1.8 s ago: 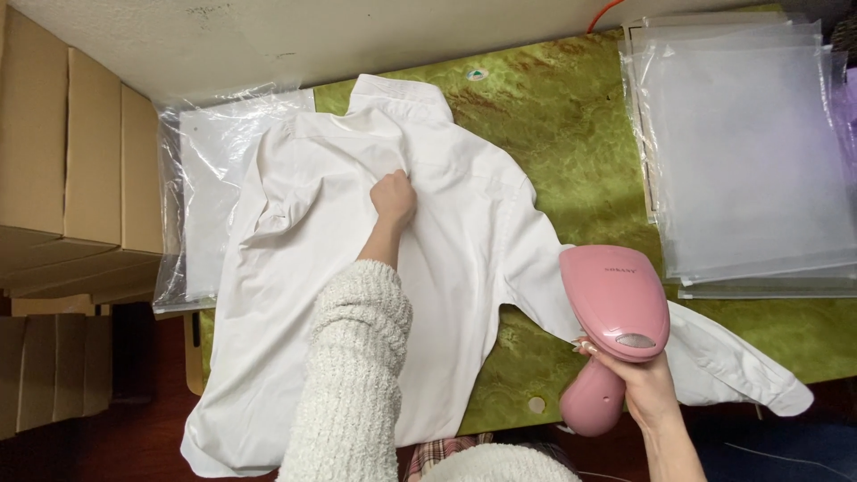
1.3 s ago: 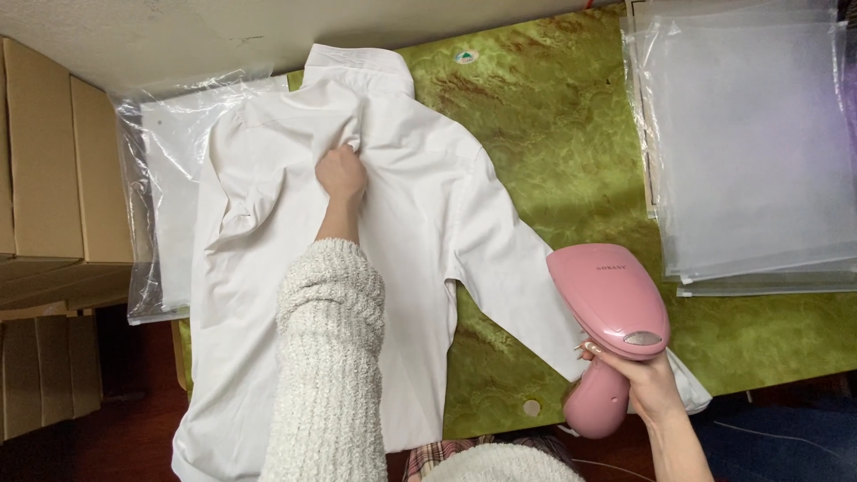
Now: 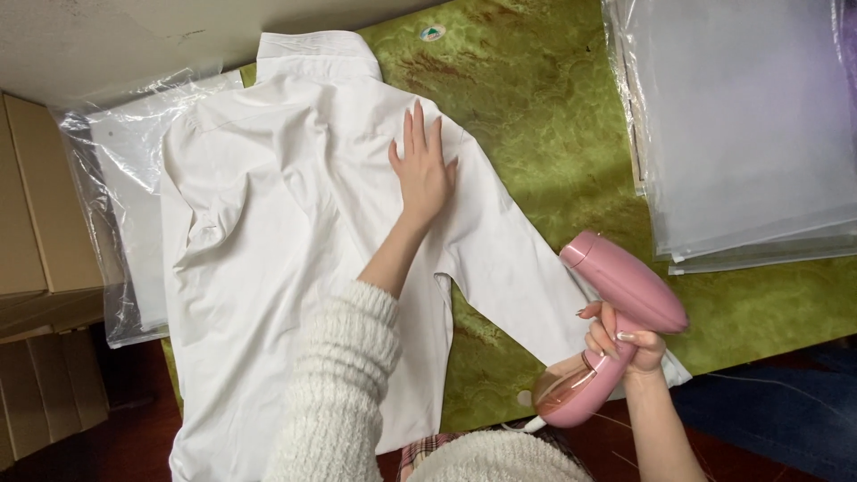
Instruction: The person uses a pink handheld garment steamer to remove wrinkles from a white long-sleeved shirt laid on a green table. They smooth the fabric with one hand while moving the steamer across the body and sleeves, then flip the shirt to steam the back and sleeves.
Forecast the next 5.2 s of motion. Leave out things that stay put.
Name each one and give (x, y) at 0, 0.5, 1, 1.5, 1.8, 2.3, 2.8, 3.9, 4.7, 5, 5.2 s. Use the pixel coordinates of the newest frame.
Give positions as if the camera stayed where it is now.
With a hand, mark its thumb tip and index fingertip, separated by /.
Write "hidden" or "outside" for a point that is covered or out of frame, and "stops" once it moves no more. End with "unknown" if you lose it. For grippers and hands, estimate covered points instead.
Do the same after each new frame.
pink handheld garment steamer: (616, 315) (560, 292) (602, 282) (625, 285) (634, 287) (648, 267) (504, 232) (586, 269) (599, 275) (559, 277) (531, 285)
left hand: (452, 163)/(438, 122) (449, 210)/(441, 178) (440, 206)/(433, 171) (426, 188)/(411, 156) (476, 196)/(478, 160) (464, 181)/(476, 152) (463, 178)/(474, 144) (459, 208)/(433, 174) (433, 266)/(424, 230) (461, 260)/(450, 226) (457, 268)/(450, 232)
right hand: (623, 341)/(615, 335) (576, 315)/(561, 313) (617, 300)/(601, 299) (638, 307)/(621, 305) (648, 304)/(630, 302) (655, 289)/(637, 289) (512, 256)/(506, 257) (595, 294)/(592, 289) (607, 297)/(604, 295) (565, 306)/(550, 291) (528, 313)/(539, 322)

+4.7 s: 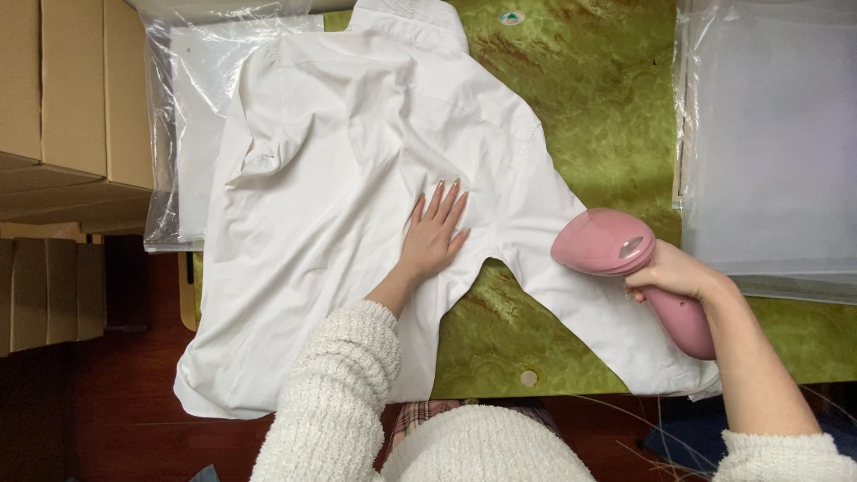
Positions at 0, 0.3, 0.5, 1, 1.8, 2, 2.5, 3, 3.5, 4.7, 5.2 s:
pink handheld garment steamer: (627, 264) (590, 257) (562, 258) (623, 296) (610, 306) (651, 336) (700, 429) (541, 292) (552, 295) (586, 310) (590, 284)
left hand: (468, 229)/(466, 194) (493, 231)/(490, 196) (488, 237)/(489, 203) (480, 246)/(488, 211) (475, 254)/(485, 215) (475, 255)/(486, 215) (475, 255)/(487, 215) (473, 257)/(487, 218) (474, 260)/(486, 218) (474, 261)/(487, 219) (521, 191)/(537, 162)
right hand: (629, 286)/(627, 284) (590, 283)/(577, 269) (554, 285)/(562, 294) (622, 322)/(624, 328) (612, 329)/(603, 319) (653, 359)/(652, 360) (680, 469)/(682, 477) (528, 313)/(524, 299) (534, 307)/(536, 305) (572, 320)/(572, 316) (568, 295)/(571, 293)

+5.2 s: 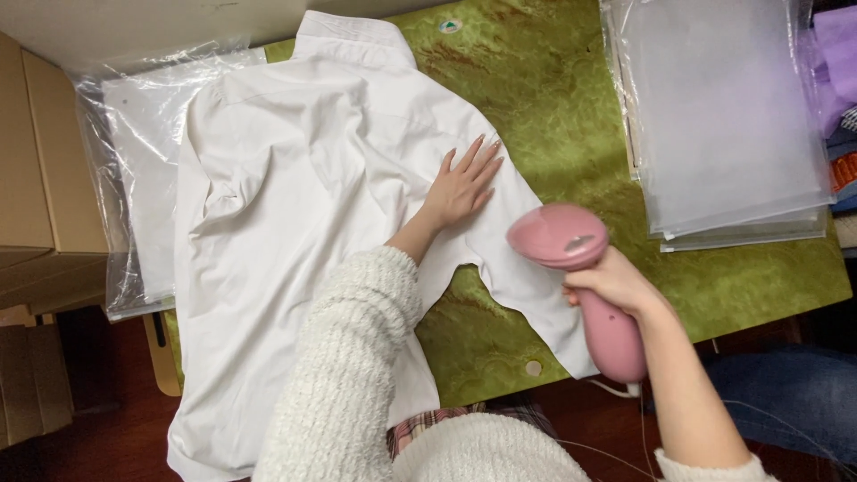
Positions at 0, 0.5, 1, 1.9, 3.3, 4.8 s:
pink handheld garment steamer: (578, 268) (565, 271) (576, 265) (613, 307) (536, 171) (620, 302)
left hand: (492, 191)/(502, 160) (492, 176)/(502, 148) (491, 175)/(503, 147) (490, 170)/(502, 140) (473, 154)/(488, 129) (520, 160)/(515, 123)
right hand: (560, 282)/(563, 280) (550, 282)/(547, 275) (564, 276)/(558, 266) (598, 311)/(589, 298) (515, 173)/(517, 181) (605, 312)/(601, 309)

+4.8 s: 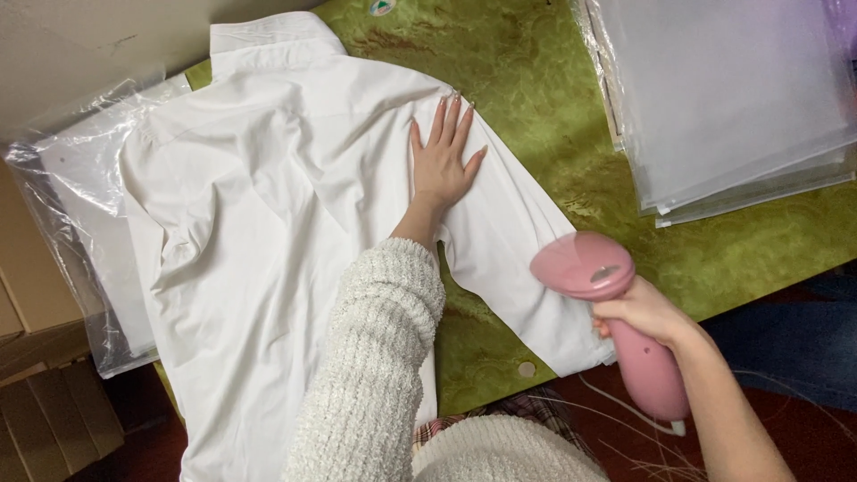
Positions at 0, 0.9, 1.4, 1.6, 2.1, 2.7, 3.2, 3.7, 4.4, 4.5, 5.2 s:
pink handheld garment steamer: (607, 301) (565, 274) (553, 259) (504, 233) (598, 344) (537, 281) (625, 383) (550, 281) (633, 361) (616, 326) (631, 356)
left hand: (484, 150)/(472, 108) (467, 98)/(451, 56) (467, 96)/(450, 54) (467, 97)/(450, 54) (467, 91)/(449, 48) (494, 185)/(484, 143) (494, 186)/(487, 144) (493, 187)/(486, 145) (493, 185)/(486, 142) stops
right hand: (591, 315)/(587, 309) (555, 294)/(543, 283) (539, 279)/(533, 270) (488, 239)/(487, 246) (586, 361)/(577, 359) (511, 291)/(520, 299) (610, 398)/(605, 394) (526, 286)/(529, 290) (616, 369)/(608, 356) (596, 337)/(594, 325) (613, 356)/(605, 340)

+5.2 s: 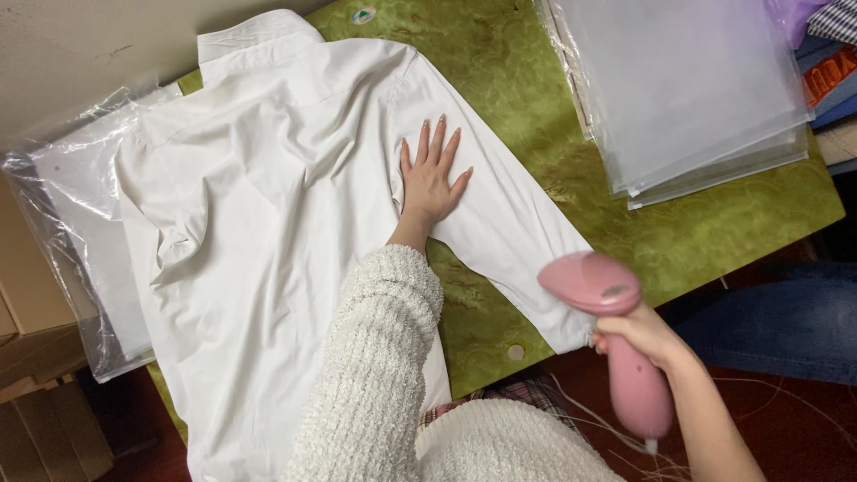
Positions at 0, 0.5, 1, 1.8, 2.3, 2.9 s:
pink handheld garment steamer: (611, 324) (549, 223) (605, 285) (585, 258) (660, 356) (593, 271)
left hand: (472, 171)/(461, 130) (473, 171)/(462, 131) (469, 170)/(458, 132) (516, 179)/(500, 139) (509, 158)/(492, 116) (491, 127)/(470, 87)
right hand: (594, 325)/(586, 313) (526, 225)/(527, 221) (586, 286)/(588, 286) (562, 264)/(564, 266) (641, 362)/(637, 357) (582, 289)/(575, 277)

